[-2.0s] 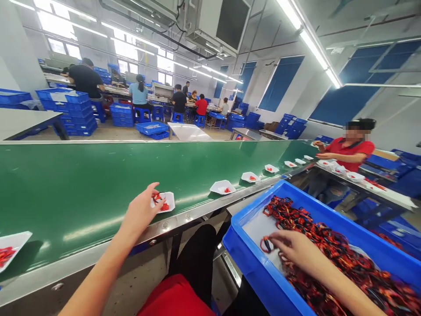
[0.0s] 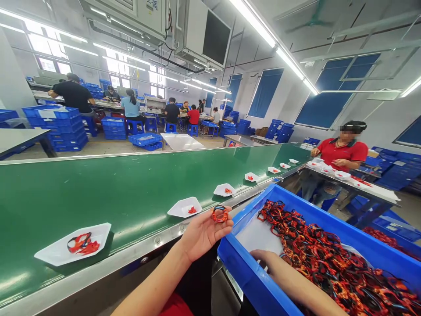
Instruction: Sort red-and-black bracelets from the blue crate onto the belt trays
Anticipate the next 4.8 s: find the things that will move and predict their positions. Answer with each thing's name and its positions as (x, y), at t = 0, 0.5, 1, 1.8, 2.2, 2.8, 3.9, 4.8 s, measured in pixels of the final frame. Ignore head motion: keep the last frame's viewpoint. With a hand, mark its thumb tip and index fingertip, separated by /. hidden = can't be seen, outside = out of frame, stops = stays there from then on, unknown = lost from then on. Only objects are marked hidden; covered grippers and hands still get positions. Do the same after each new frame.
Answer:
red-and-black bracelet: (220, 213) (183, 205) (143, 228) (143, 228) (143, 228) (143, 228) hidden hidden
red-and-black bracelet: hidden (256, 252) (265, 226) (231, 208) (221, 206) (189, 205) (171, 210) (171, 210)
red-and-black bracelet: hidden hidden hidden hidden hidden (267, 237) (254, 218) (211, 189)
left hand: (215, 211)/(229, 209) (188, 207)/(186, 196) (233, 229)/(234, 210) (221, 205)/(232, 208) (214, 203)/(222, 205) (189, 204)/(186, 199) (251, 224)/(245, 209) (212, 191)/(209, 187)
right hand: (253, 274)/(246, 271) (257, 252)/(254, 252) (268, 224)/(260, 222) (255, 254)/(248, 249) (254, 271)/(247, 271) (266, 230)/(260, 230) (275, 222)/(267, 222) (274, 229)/(270, 229)

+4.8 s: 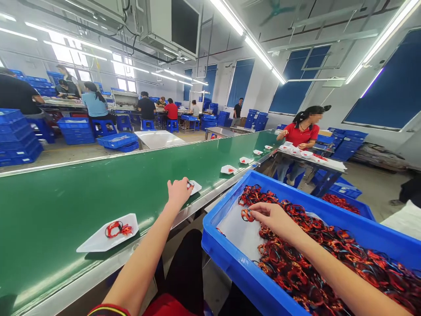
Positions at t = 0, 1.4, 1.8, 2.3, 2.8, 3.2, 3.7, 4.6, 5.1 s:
red-and-black bracelet: (189, 185) (176, 195) (176, 195) (176, 195) (176, 195) (176, 195) hidden hidden hidden
red-and-black bracelet: (248, 214) (238, 205) (235, 210) (234, 210) (219, 187) (204, 182) hidden hidden hidden
red-and-black bracelet: hidden hidden (255, 207) (269, 191) (263, 199) (267, 197) (286, 203) (333, 218) (345, 223)
left hand: (192, 187)/(188, 183) (238, 211)/(238, 200) (236, 214)/(237, 206) (237, 217)/(239, 208) (222, 191)/(222, 186) (206, 180)/(202, 176) unknown
right hand: (249, 212)/(246, 213) (259, 227)/(256, 222) (251, 207)/(251, 211) (269, 191)/(265, 196) (264, 193)/(260, 199) (260, 194)/(255, 195) (292, 189)/(290, 196) (317, 217)/(304, 219) (311, 228)/(312, 211)

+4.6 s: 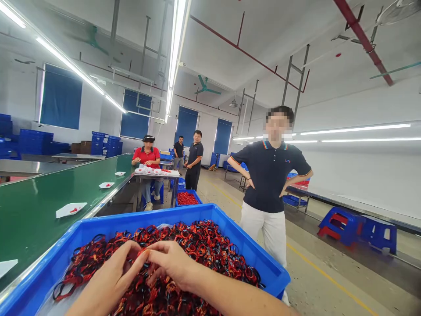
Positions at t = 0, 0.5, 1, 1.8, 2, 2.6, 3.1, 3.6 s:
red-and-black bracelet: (143, 253) (149, 252) (149, 266) outside outside hidden hidden hidden
red-and-black bracelet: hidden hidden hidden hidden hidden (137, 274) (154, 256) (151, 260)
right hand: (141, 255)/(142, 258) (143, 269)/(149, 241) (161, 262)/(155, 255) (140, 283)/(128, 287) (145, 300)/outside (120, 283)/(120, 282) (150, 259)/(150, 258) (149, 264)/(150, 261)

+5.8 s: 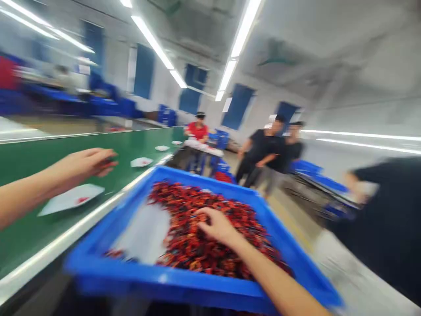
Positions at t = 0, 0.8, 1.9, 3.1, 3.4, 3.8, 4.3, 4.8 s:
red-and-black bracelet: (107, 162) hidden outside outside outside hidden hidden hidden
red-and-black bracelet: hidden (195, 215) (211, 202) (125, 172) (102, 189) (101, 195) stops
red-and-black bracelet: hidden hidden hidden hidden (199, 223) (208, 211) (211, 207) (207, 203)
left hand: (112, 156)/(117, 159) (146, 186)/(145, 181) (213, 215)/(216, 200) (142, 174)/(138, 167) (116, 189)/(109, 183) (207, 220)/(204, 204) (211, 210)/(211, 202) (204, 213)/(207, 199)
right hand: (201, 227)/(195, 218) (210, 210)/(203, 202) (218, 194)/(207, 192) (204, 223)/(203, 217) (202, 220)/(202, 215) (213, 204)/(208, 198) (215, 200)/(212, 194) (210, 204)/(208, 192)

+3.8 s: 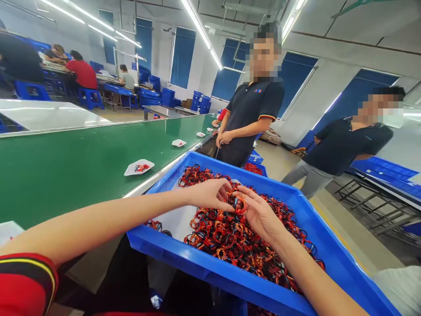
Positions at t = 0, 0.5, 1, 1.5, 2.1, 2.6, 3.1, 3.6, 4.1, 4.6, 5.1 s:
red-and-black bracelet: hidden hidden hidden hidden hidden (152, 172) (133, 162) (125, 157) stops
red-and-black bracelet: hidden hidden hidden hidden hidden hidden hidden (222, 222) (220, 166) (216, 155) (215, 158)
left hand: (234, 210)/(232, 193) (240, 202)/(241, 192) (232, 202)/(237, 188) (238, 196)/(233, 200) (234, 197)/(229, 201) unknown
right hand: (243, 195)/(238, 187) (247, 191)/(243, 184) (240, 195)/(238, 182) (237, 202)/(245, 177) (235, 205)/(236, 182) (220, 227)/(215, 216) (221, 224)/(219, 229) (222, 220)/(220, 224) (219, 169)/(215, 161) (220, 151)/(219, 148) (219, 156)/(215, 157)

